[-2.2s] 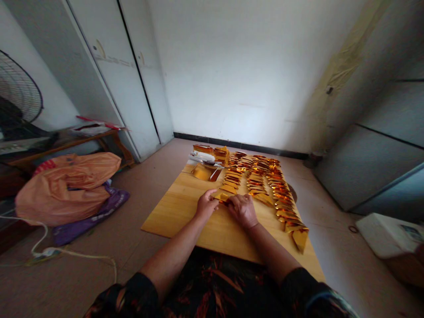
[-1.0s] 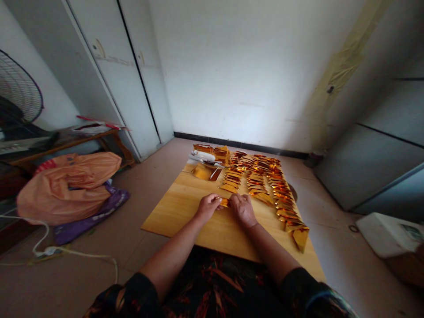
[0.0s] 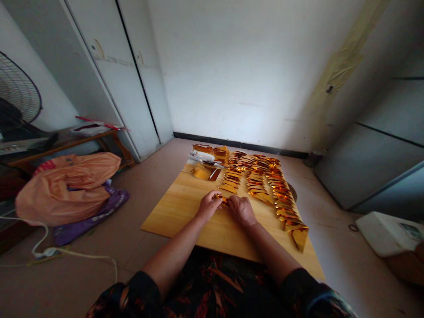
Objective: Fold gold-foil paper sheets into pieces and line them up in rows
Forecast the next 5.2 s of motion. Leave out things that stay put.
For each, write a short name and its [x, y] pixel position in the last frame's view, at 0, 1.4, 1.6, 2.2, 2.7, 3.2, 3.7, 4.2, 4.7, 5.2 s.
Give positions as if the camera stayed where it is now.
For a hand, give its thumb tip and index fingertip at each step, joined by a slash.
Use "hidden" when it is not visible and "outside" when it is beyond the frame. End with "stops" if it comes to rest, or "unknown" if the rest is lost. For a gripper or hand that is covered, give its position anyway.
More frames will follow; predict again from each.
left hand: [222, 199]/[222, 195] [222, 197]/[219, 200] [222, 198]/[219, 197] [224, 198]/[221, 193] [224, 202]/[225, 195] [223, 203]/[222, 189] [224, 204]/[223, 188] [224, 204]/[228, 195] [223, 202]/[224, 192] [227, 203]/[228, 206]
right hand: [229, 200]/[229, 203] [226, 199]/[228, 202] [226, 199]/[229, 197] [226, 202]/[230, 193] [229, 203]/[231, 194] [231, 203]/[231, 195] [233, 202]/[230, 199] stops

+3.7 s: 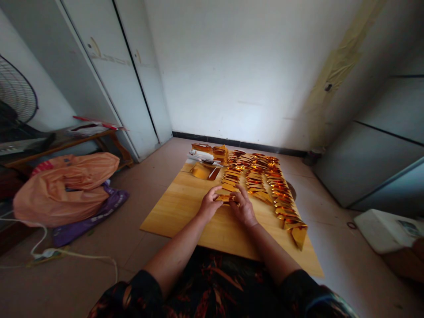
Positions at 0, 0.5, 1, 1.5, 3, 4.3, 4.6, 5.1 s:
left hand: [223, 203]/[222, 187] [224, 203]/[227, 194] [223, 201]/[224, 192] [227, 203]/[227, 205] [225, 199]/[221, 205] [226, 200]/[225, 204] [227, 197]/[225, 200] [231, 199]/[229, 202]
right hand: [232, 201]/[230, 198] [231, 201]/[228, 202] [233, 199]/[229, 199] [231, 200]/[227, 201] [228, 202]/[228, 208] [229, 200]/[230, 202] [231, 200]/[231, 199] [236, 197]/[235, 202]

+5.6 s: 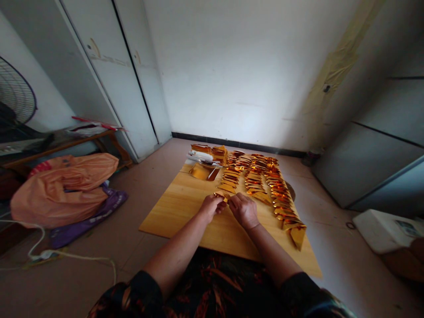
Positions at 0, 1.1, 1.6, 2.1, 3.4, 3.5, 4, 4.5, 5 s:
left hand: [226, 197]/[225, 201] [230, 200]/[226, 204] [230, 205]/[229, 203] [230, 204]/[226, 205] [232, 208]/[228, 209] [232, 208]/[227, 210] [225, 200]/[225, 204] [228, 205]/[226, 208] [229, 203]/[226, 207]

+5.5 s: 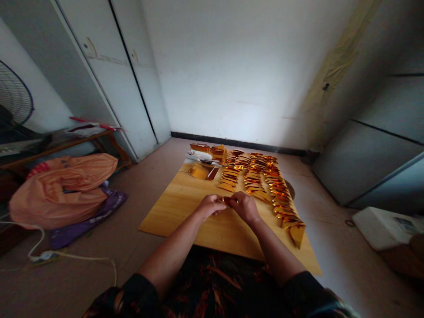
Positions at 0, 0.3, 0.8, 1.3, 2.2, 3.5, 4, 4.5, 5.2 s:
folded gold-foil paper piece: [225, 201] [225, 200] [225, 203] [228, 202] [225, 208] stops
left hand: [226, 206]/[226, 203] [224, 209]/[225, 194] [218, 210]/[219, 194] [219, 210]/[227, 198] [220, 207]/[224, 200] [220, 204]/[218, 205] stops
right hand: [232, 200]/[230, 203] [231, 198]/[231, 202] [234, 208]/[229, 204] [238, 207]/[234, 205] [234, 208]/[230, 210] [236, 207]/[237, 209] [232, 205]/[234, 205] [233, 205]/[235, 204] [235, 211]/[234, 206]

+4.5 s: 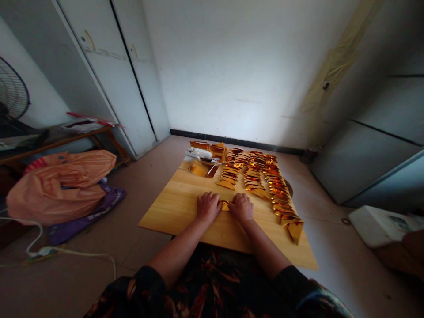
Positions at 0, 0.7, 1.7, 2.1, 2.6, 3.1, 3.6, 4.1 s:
left hand: [220, 202]/[217, 202] [220, 205]/[219, 203] [218, 203]/[220, 203] [219, 202]/[218, 202] [219, 200]/[220, 201] [222, 200]/[223, 196] [222, 197]/[223, 193] [223, 196]/[220, 196]

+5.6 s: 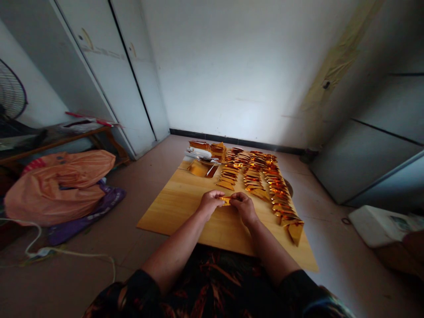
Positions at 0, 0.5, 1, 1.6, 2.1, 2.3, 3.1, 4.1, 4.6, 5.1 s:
left hand: [226, 202]/[225, 195] [223, 203]/[224, 193] [224, 202]/[225, 193] [223, 204]/[225, 192] [217, 201]/[223, 193] [217, 200]/[222, 198] [219, 201]/[223, 199] stops
right hand: [231, 200]/[232, 198] [229, 202]/[229, 197] [226, 201]/[229, 197] [231, 200]/[231, 196] [234, 202]/[233, 205] [234, 203]/[233, 206] [234, 204]/[233, 207] [234, 202]/[232, 204] stops

